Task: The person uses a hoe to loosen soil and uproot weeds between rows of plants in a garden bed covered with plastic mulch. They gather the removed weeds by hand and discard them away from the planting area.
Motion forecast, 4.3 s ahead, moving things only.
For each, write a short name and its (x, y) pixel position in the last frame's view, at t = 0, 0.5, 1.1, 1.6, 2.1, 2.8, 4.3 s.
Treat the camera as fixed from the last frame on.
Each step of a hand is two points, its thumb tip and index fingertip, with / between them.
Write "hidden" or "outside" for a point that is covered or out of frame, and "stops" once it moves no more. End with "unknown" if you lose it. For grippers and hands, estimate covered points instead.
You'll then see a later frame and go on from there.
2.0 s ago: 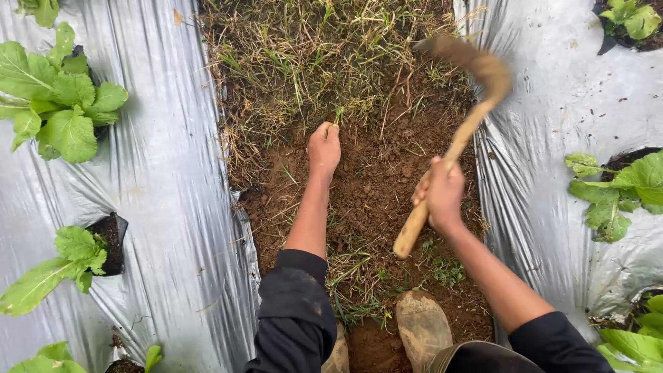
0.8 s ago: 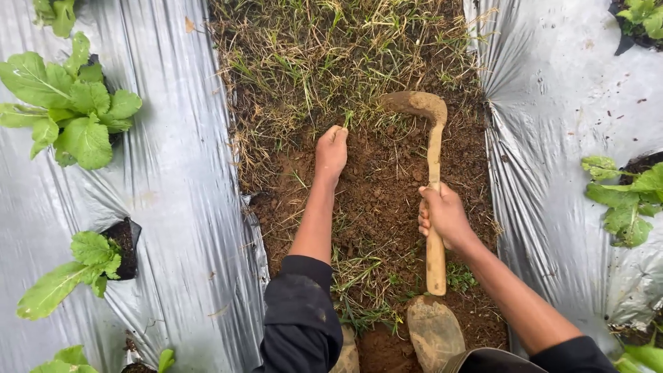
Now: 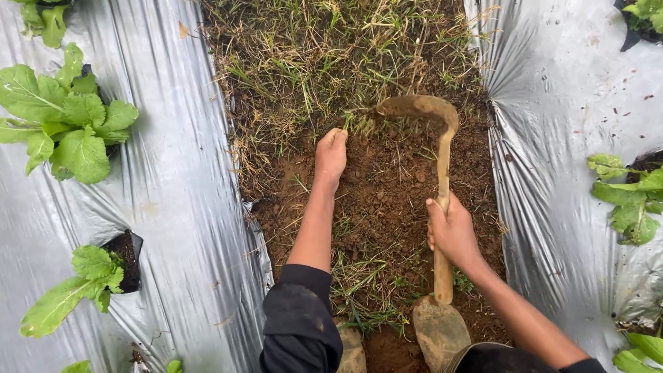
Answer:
hand hoe with curved blade and wooden handle: (443, 174) (434, 174) (442, 197) (428, 186) (496, 172) (454, 164) (461, 197)
clump of green grass with roots: hidden hidden hidden hidden (439, 180) (439, 180) (395, 171)
right hand: (430, 202)/(427, 209) (422, 198)/(416, 208) (428, 224)/(422, 233) (420, 208)/(416, 216) (464, 195)/(460, 201) (438, 187)/(434, 192) (458, 224)/(457, 234)

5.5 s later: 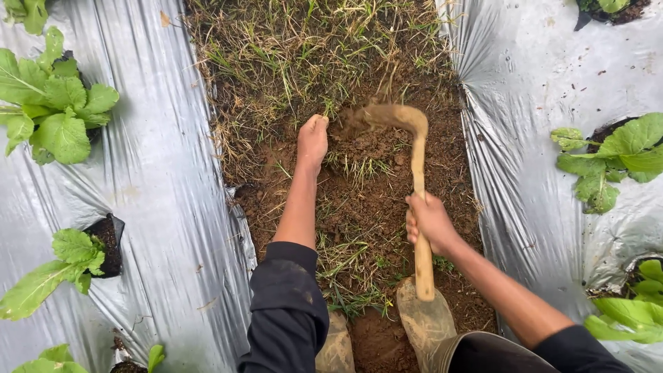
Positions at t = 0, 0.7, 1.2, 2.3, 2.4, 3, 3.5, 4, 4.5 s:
hand hoe with curved blade and wooden handle: (418, 178) (427, 209) (416, 133) (409, 167) (409, 183) (409, 187) (423, 146) (422, 170) (416, 197)
small green weed tuft with soil: (330, 109) (329, 109) (330, 110) (320, 116) (322, 121) (319, 148) (330, 148) (320, 156) (320, 157)
left hand: (325, 119)/(331, 127) (323, 121)/(330, 128) (324, 123)/(331, 127) (313, 124)/(317, 137) (312, 122)/(315, 137) (309, 141)/(308, 156) (326, 156)/(328, 175) (321, 155)/(312, 146) (324, 157)/(314, 141)
right hand: (410, 198)/(405, 206) (427, 238)/(422, 244) (401, 159)/(397, 167) (405, 192)/(401, 200) (411, 208)/(411, 215) (414, 210)/(410, 218) (413, 172)/(410, 177) (418, 199)/(416, 208) (414, 220)/(413, 229)

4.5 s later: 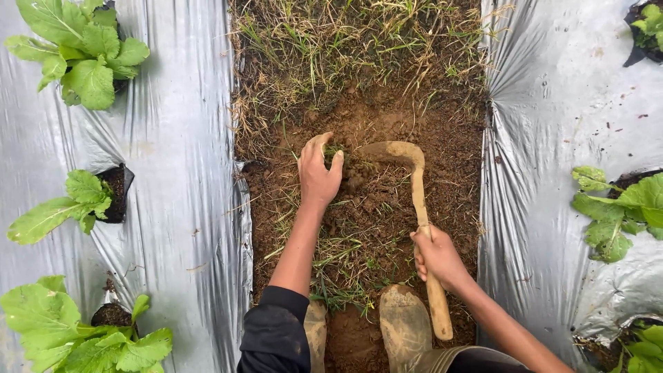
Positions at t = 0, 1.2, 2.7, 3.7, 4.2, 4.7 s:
hand hoe with curved blade and wooden handle: (422, 212) (427, 161) (329, 166) (335, 147) (333, 155) (325, 174)
clump of dry straw-colored weeds: (249, 119) (249, 119) (269, 106) (260, 102) (260, 94) (261, 105)
left hand: (339, 154)/(332, 136) (304, 146)/(310, 109) (285, 114)/(289, 120) (282, 107)/(283, 110) (270, 101)/(266, 100) (261, 115)/(268, 116)
right hand: (415, 234)/(412, 244) (421, 181)/(426, 195) (318, 187)/(312, 193) (322, 163)/(318, 171) (323, 171)/(319, 178) (316, 195)/(311, 201)

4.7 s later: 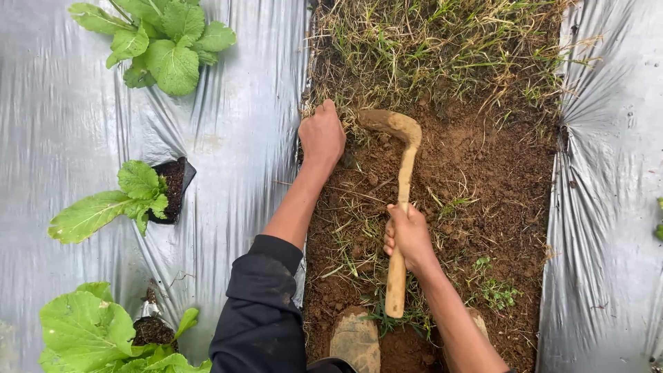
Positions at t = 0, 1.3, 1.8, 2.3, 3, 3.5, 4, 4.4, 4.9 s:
hand hoe with curved blade and wooden handle: (404, 186) (386, 175) (430, 148) (435, 176) (433, 150) (449, 158) (450, 211) (444, 147) (443, 191)
clump of dry straw-colored weeds: (334, 110) (339, 113) (342, 124) (367, 138) (367, 138) (356, 146) (353, 162) (353, 163) (362, 172)
left hand: (328, 120)/(334, 121) (333, 120)/(337, 126) (340, 140)/(343, 144) (342, 135)/(336, 116) (336, 159)/(348, 158) (323, 158)/(331, 138) (317, 144)/(326, 142) (315, 152)/(328, 150) (331, 148)/(343, 124)
right hand: (392, 208)/(386, 214) (373, 196)/(368, 200) (399, 174)/(396, 176) (421, 204)/(416, 210) (414, 178)/(412, 181) (437, 189)/(436, 196) (452, 240)/(446, 243) (429, 176)/(426, 181) (449, 223)/(446, 216)

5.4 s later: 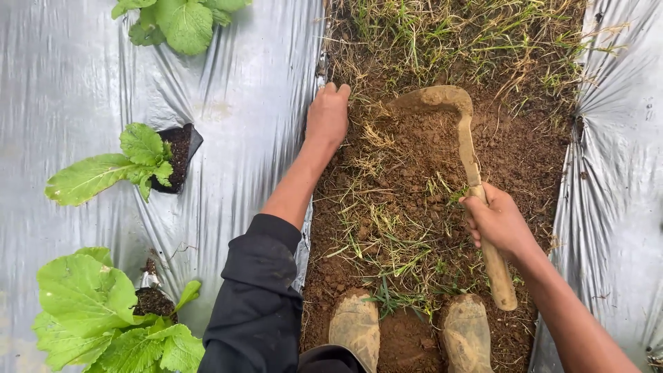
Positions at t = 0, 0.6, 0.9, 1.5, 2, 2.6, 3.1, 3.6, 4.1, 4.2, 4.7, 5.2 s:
hand hoe with curved blade and wooden handle: (472, 171) (492, 167) (483, 169) (428, 177) (459, 195) (512, 157) (484, 151) (473, 130) (474, 145) (474, 145) (467, 137) (456, 150)
clump of dry straw-colored weeds: (371, 151) (371, 151) (375, 150) (394, 168) (394, 168) (430, 197) (408, 199) stops
left hand: (335, 103)/(344, 108) (359, 109)/(369, 92) (356, 125)/(365, 125) (324, 142)/(327, 113) (386, 174)/(376, 146) (433, 195)/(432, 172) (404, 138)/(404, 107) stops
right hand: (469, 204)/(466, 207) (484, 200)/(479, 202) (472, 196)/(469, 199) (424, 196)/(421, 210) (450, 210)/(446, 226) (497, 170)/(487, 179) (466, 161)/(455, 170) (458, 141)/(446, 150) (458, 158)/(446, 170) (460, 158)/(447, 169) (454, 147)/(440, 158) (440, 161)/(428, 170)

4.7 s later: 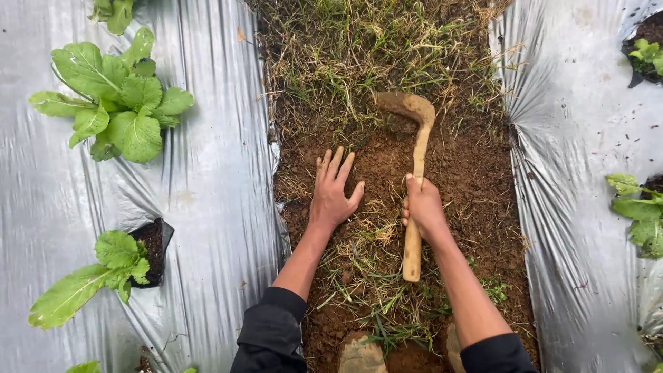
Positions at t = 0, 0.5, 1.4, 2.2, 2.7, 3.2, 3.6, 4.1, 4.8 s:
hand hoe with curved blade and wooden handle: (418, 166) (411, 180) (410, 194) (442, 141) (417, 159) (413, 175) (417, 192) (435, 187) (437, 186)
tuft of thin grass with dark soil: (354, 125) (354, 125) (354, 125) (354, 125) (354, 125) (357, 142) (357, 164) (382, 185) (382, 185)
left hand: (363, 181)/(355, 153) (361, 181)/(353, 152) (360, 181)/(351, 153) (357, 178)/(343, 150) (356, 179)/(342, 149) (354, 177)/(329, 148) (349, 177)/(322, 147) (364, 190)/(358, 174) (357, 179)/(353, 163)
right hand: (409, 178)/(401, 189) (400, 193)/(392, 202) (403, 208)/(394, 217) (429, 160)/(421, 170) (408, 175)/(404, 187) (410, 188)/(408, 202) (416, 209)/(416, 223) (428, 202)/(425, 216) (432, 202)/(428, 215)

